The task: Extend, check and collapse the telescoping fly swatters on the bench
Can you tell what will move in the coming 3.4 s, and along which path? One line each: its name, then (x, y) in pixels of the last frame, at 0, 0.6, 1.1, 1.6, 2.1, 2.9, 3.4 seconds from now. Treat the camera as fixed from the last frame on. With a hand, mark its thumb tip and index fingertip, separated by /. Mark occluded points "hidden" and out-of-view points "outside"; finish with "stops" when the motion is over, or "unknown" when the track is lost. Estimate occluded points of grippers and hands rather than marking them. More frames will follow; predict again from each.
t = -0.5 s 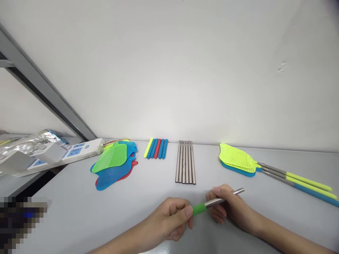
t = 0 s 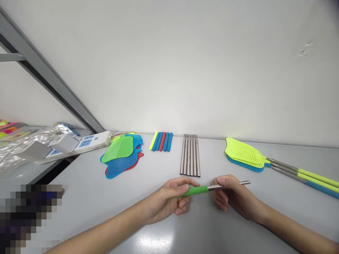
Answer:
telescoping metal rod with green grip: (211, 188) (211, 194) (210, 195) (212, 205) (216, 211) (213, 203) (201, 183)
left hand: (189, 187)/(198, 192) (193, 195)/(198, 208) (193, 194)/(196, 210) (197, 202)/(195, 226) (203, 214)/(202, 234) (204, 210)/(204, 229) (184, 188)/(191, 185)
right hand: (216, 179)/(228, 202) (214, 181)/(226, 210) (213, 182)/(224, 211) (215, 193)/(228, 228) (215, 196)/(220, 237) (211, 188)/(226, 220) (222, 169)/(218, 174)

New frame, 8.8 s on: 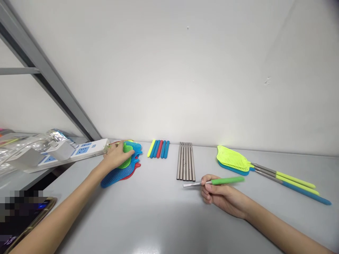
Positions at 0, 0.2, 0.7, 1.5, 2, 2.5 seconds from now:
telescoping metal rod with green grip: (213, 182) (216, 180) (217, 177) (223, 178) (222, 180) (223, 181)
green mesh swatter head: (125, 155) (124, 156) (150, 166) (169, 195) (169, 195) (170, 199)
left hand: (134, 150)/(125, 142) (133, 150)/(123, 138) (156, 163)/(160, 142) (184, 206)/(193, 192) (184, 204)/(192, 191) (184, 206)/(194, 198)
right hand: (206, 186)/(204, 185) (207, 180)/(203, 181) (213, 169)/(203, 172) (216, 169)/(213, 175) (214, 170)/(210, 178) (215, 171)/(212, 183)

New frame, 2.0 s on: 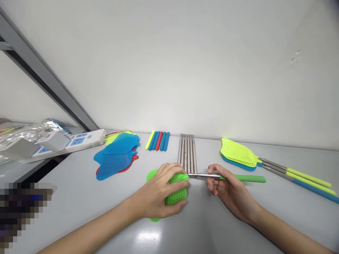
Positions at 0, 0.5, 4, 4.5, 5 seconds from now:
telescoping metal rod with green grip: (226, 178) (227, 179) (229, 179) (229, 179) (235, 175)
green mesh swatter head: (166, 192) (168, 196) (168, 185) (168, 184) (172, 175)
left hand: (183, 201)/(191, 188) (183, 204)/(194, 196) unknown

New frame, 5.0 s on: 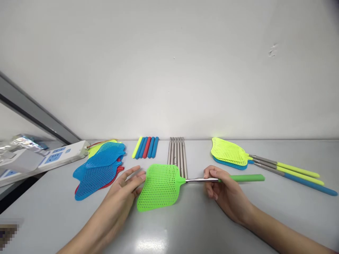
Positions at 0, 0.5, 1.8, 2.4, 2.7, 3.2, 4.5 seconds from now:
telescoping metal rod with green grip: (225, 179) (222, 182) (226, 184) (226, 188) (228, 188) (225, 177) (240, 200)
green mesh swatter head: (159, 187) (154, 191) (158, 204) (157, 207) (159, 210) (162, 199) (169, 201)
left hand: (148, 172)/(143, 164) (155, 178)/(155, 175) (162, 189)/(171, 184) (164, 191)/(169, 186) (165, 193)/(171, 187) (164, 186)/(169, 177) (177, 189)/(179, 182)
right hand: (210, 171)/(208, 180) (208, 172)/(208, 186) (209, 176)/(211, 208) (204, 180)/(204, 213) (206, 181)/(204, 216) (209, 170)/(212, 190) (230, 208)/(239, 220)

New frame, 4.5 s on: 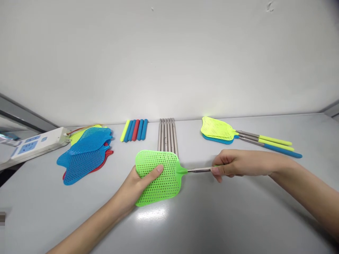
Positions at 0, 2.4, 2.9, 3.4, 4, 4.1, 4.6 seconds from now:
telescoping metal rod with green grip: (222, 169) (215, 179) (214, 180) (213, 179) (215, 174) (214, 174) (212, 173)
green mesh swatter head: (158, 176) (146, 188) (146, 185) (146, 184) (153, 172) (153, 172) (150, 171)
right hand: (214, 176)/(220, 184) (204, 187)/(213, 198) (204, 186)/(212, 197) (203, 183)/(210, 196) (204, 176)/(209, 189) (203, 176)/(209, 189) (203, 177)/(202, 186)

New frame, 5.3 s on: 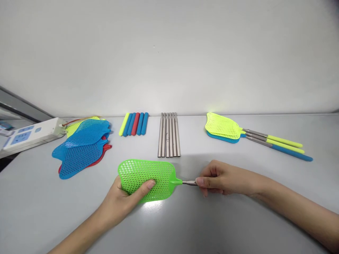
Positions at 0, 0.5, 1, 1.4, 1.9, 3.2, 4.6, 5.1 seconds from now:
telescoping metal rod with green grip: (217, 185) (219, 192) (217, 182) (201, 167) (197, 181) (201, 195) (201, 200) (214, 181)
green mesh swatter head: (148, 180) (150, 183) (151, 181) (133, 192) (120, 193) (120, 189) (127, 211) (142, 188)
left hand: (158, 180)/(156, 178) (159, 184)/(158, 181) (153, 176)/(159, 176) (142, 167)/(112, 135) (173, 187)/(175, 192) (185, 198)/(183, 204) (194, 207)/(191, 215) (184, 190)/(178, 198)
right hand: (197, 187)/(209, 198) (198, 186)/(209, 208) (201, 182)/(203, 195) (218, 162)/(218, 173) (210, 178)/(221, 193) (204, 201)/(210, 213) (206, 203)/(209, 211) (224, 179)/(229, 191)

